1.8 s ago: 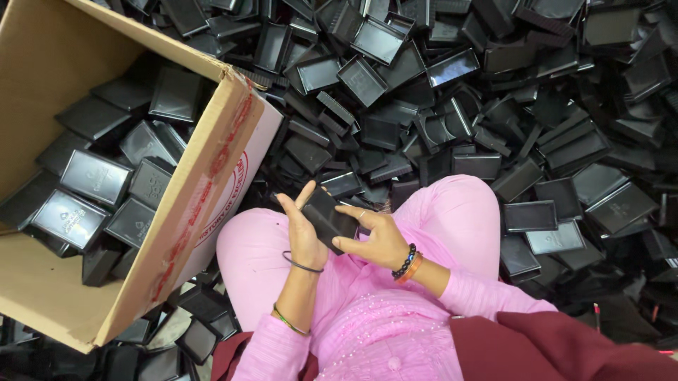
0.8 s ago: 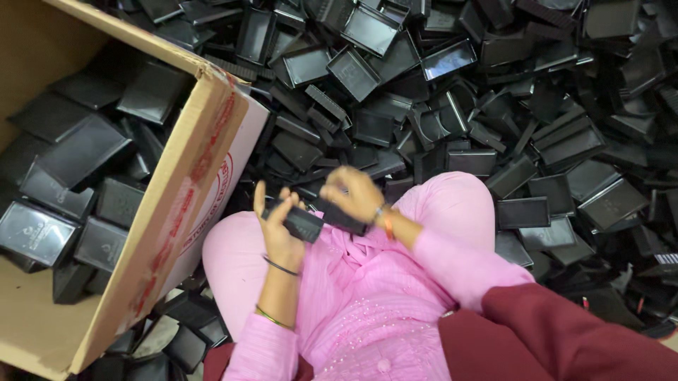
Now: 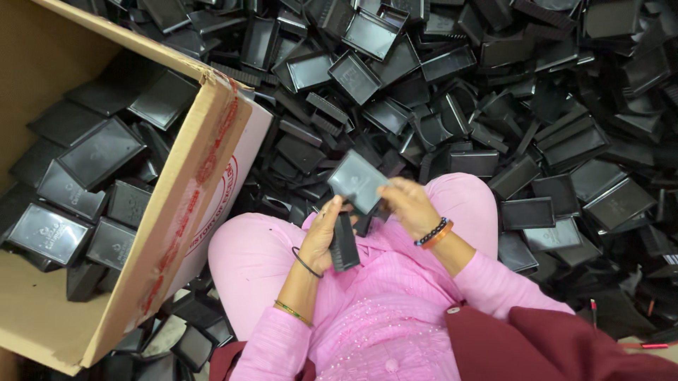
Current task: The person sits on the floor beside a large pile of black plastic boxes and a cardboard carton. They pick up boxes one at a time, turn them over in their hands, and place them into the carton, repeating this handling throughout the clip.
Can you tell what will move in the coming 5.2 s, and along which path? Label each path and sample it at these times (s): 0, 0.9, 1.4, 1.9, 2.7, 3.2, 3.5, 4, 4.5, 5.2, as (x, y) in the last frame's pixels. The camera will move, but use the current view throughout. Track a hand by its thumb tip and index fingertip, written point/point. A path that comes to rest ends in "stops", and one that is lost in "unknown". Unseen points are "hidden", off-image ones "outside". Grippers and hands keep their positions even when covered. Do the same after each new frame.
black plastic box half: (343, 242) (326, 239) hidden hidden hidden hidden hidden hidden hidden hidden
black plastic box: (358, 182) (324, 223) (111, 146) stops
black plastic box: hidden hidden (345, 217) (286, 232) (324, 219) (303, 234) (142, 150) hidden hidden hidden
black plastic box: hidden hidden hidden hidden hidden hidden hidden (303, 145) (304, 141) (303, 218)
black plastic box: hidden hidden hidden hidden hidden hidden hidden (363, 205) (386, 207) (367, 217)
left hand: (335, 199)/(341, 202) (324, 204)/(313, 183) (257, 180)/(273, 174) (271, 207)/(264, 207) (281, 192)/(311, 179) (242, 215)/(256, 217) (232, 198)/(184, 192) (271, 174)/(264, 166) (324, 152)/(300, 147) (298, 197)/(275, 189)
right hand: (380, 189)/(378, 190) (333, 247)/(329, 210) (345, 197)/(351, 197) (336, 211)/(341, 211) (329, 243)/(326, 207) (331, 249)/(328, 231) (334, 186)/(355, 175) (367, 204)/(371, 194) (390, 204)/(393, 189) (333, 241)/(330, 217)

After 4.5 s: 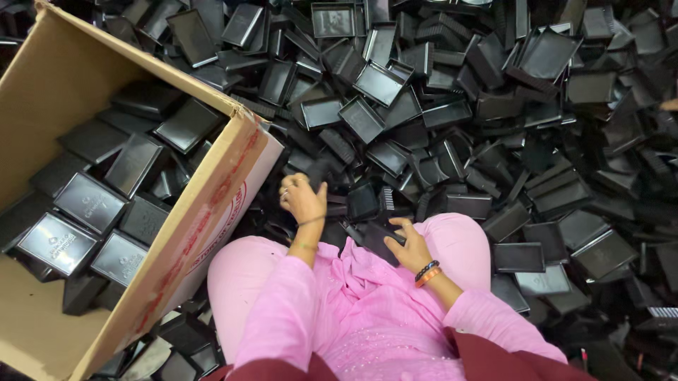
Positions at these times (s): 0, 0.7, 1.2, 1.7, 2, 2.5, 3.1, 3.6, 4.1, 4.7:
black plastic box: (309, 173) (304, 246) (14, 254) (14, 254) (14, 254) (14, 254) (14, 254) hidden hidden hidden
black plastic box: (383, 241) (370, 249) (355, 257) (336, 249) (336, 263) (335, 261) (316, 268) (76, 213) stops
black plastic box: hidden hidden hidden hidden hidden hidden hidden (327, 261) (311, 275) (323, 246)
left hand: (326, 184)/(304, 177) (300, 226)/(277, 216) (331, 240)/(339, 243) (284, 220)/(316, 214) (279, 218)/(316, 214) (280, 218)/(319, 218) (258, 234)/(257, 240) (316, 232)/(326, 237) (316, 237)/(310, 227) (269, 218)/(306, 202)
right hand: (387, 239)/(390, 225) (331, 271)/(329, 248) (368, 237)/(360, 222) (332, 253)/(334, 224) (333, 273)/(332, 242) (335, 278)/(333, 244) (335, 276)/(330, 253) (349, 279)/(346, 268) (357, 220)/(364, 214) (329, 265)/(331, 234)

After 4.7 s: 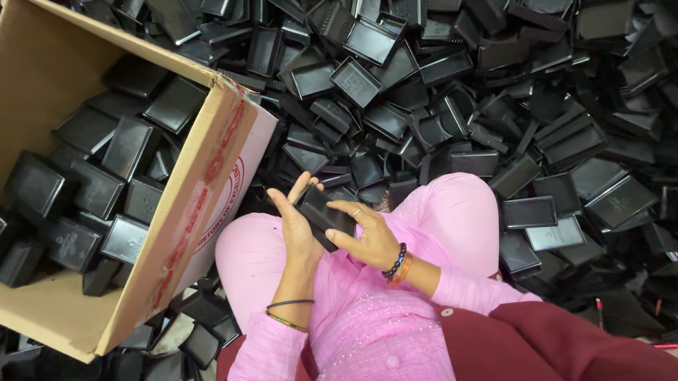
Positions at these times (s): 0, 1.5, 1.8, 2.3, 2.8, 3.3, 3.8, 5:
black plastic box: (325, 217) (90, 194) stops
black plastic box half: hidden (314, 233) (332, 227) (309, 221) (314, 223) hidden hidden hidden
black plastic box: hidden (326, 136) (326, 184) (314, 211) (316, 216) (117, 165) hidden hidden
black plastic box: hidden hidden hidden hidden hidden hidden (301, 206) (325, 212)
left hand: (270, 193)/(306, 175) (298, 200)/(297, 204) (309, 188)/(324, 190) (265, 188)/(299, 171) (273, 194)/(303, 197) (151, 203)/(83, 208) (290, 192)/(286, 182) (315, 194)/(309, 178)
right hand: (332, 235)/(332, 204) (324, 145)/(327, 139) (349, 198)/(349, 188) (323, 237)/(319, 202) (338, 234)/(336, 206) (323, 164)/(330, 148) (391, 169)/(403, 151) (336, 235)/(336, 200)

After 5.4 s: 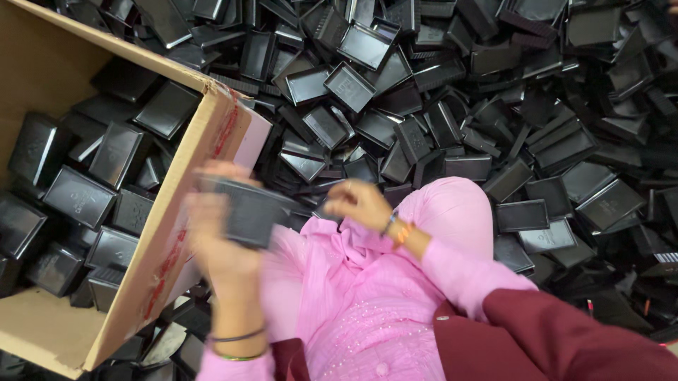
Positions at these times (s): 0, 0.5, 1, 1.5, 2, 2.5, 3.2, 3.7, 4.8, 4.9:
black plastic box: (246, 212) (66, 204) stops
black plastic box: hidden hidden (299, 235) (322, 222) (209, 242) (100, 207) hidden hidden hidden hidden
black plastic box: hidden hidden hidden hidden hidden (295, 197) (325, 187) (321, 220) (111, 198) (111, 198)
left hand: (212, 202)/(229, 173) (308, 203)/(320, 210) (257, 204)/(284, 191) (278, 194)/(305, 190) (156, 257)/(172, 234) (300, 187)/(290, 182) (317, 190)/(323, 184) (269, 189)/(305, 187) (332, 192)/(329, 188) (330, 186)/(326, 180)
right hand: (335, 211)/(335, 199) (346, 209)/(350, 210) (316, 159)/(325, 133) (327, 240)/(324, 208) (318, 206)/(315, 202) (323, 207)/(322, 200) (340, 220)/(346, 182) (331, 248)/(327, 209) (402, 169)/(412, 161) (400, 174)/(409, 173)

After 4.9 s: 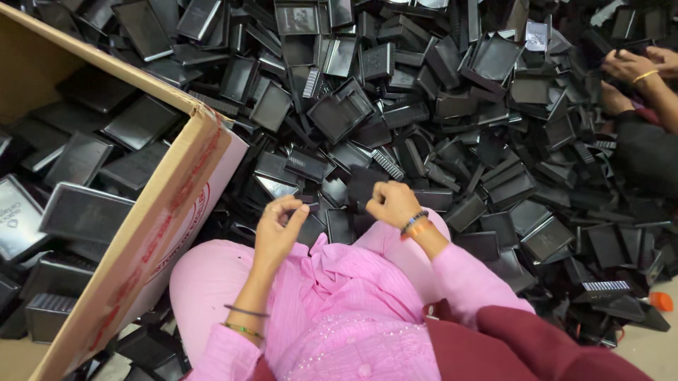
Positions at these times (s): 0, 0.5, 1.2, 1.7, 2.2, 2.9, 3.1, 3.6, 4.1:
black plastic box: (366, 187) (334, 296) (326, 236) (304, 241) (242, 250) hidden hidden hidden hidden
black plastic box: hidden hidden hidden hidden hidden (288, 215) (293, 217) (122, 127) (137, 125)
black plastic box: hidden hidden hidden hidden hidden (334, 232) (344, 224) (343, 220) (266, 245)
left hand: (302, 209)/(297, 204) (305, 244)/(363, 265) (310, 213)/(321, 213) (256, 212)/(286, 200) (232, 238)/(217, 245) (268, 231)/(260, 213) (294, 214)/(293, 193) (225, 197)/(141, 153) (261, 230)/(253, 216)
right hand: (370, 202)/(378, 201) (360, 294)/(365, 283) (334, 240)/(340, 222) (307, 264)/(304, 229) (326, 245)/(326, 232) (337, 247)/(340, 243) (353, 233)/(356, 230) (352, 226)/(355, 221) (322, 194)/(328, 182)

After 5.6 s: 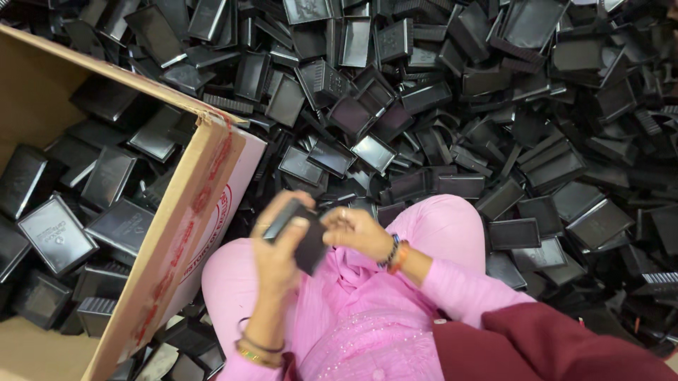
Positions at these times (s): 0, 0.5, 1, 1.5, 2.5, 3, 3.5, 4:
black plastic box: (297, 233) (124, 134) stops
black plastic box: hidden (302, 218) (308, 255) (319, 219) outside hidden hidden hidden
black plastic box half: hidden hidden hidden hidden hidden (351, 234) (327, 238) (312, 227)
ribbed black plastic box half: hidden hidden hidden hidden hidden hidden (347, 188) (342, 211)
left hand: (300, 222)/(290, 198) (300, 206)/(282, 202) (295, 220)/(305, 222) (280, 199)/(310, 192) (99, 227)/(65, 240) (343, 215)/(364, 226) (330, 230)/(339, 226) (284, 206)/(305, 189)
right hand: (328, 238)/(323, 224) (320, 236)/(323, 230) (338, 200)/(342, 194) (327, 230)/(329, 199) (351, 168)/(358, 156) (363, 214)/(367, 212) (357, 200)/(357, 188) (338, 223)/(340, 195)

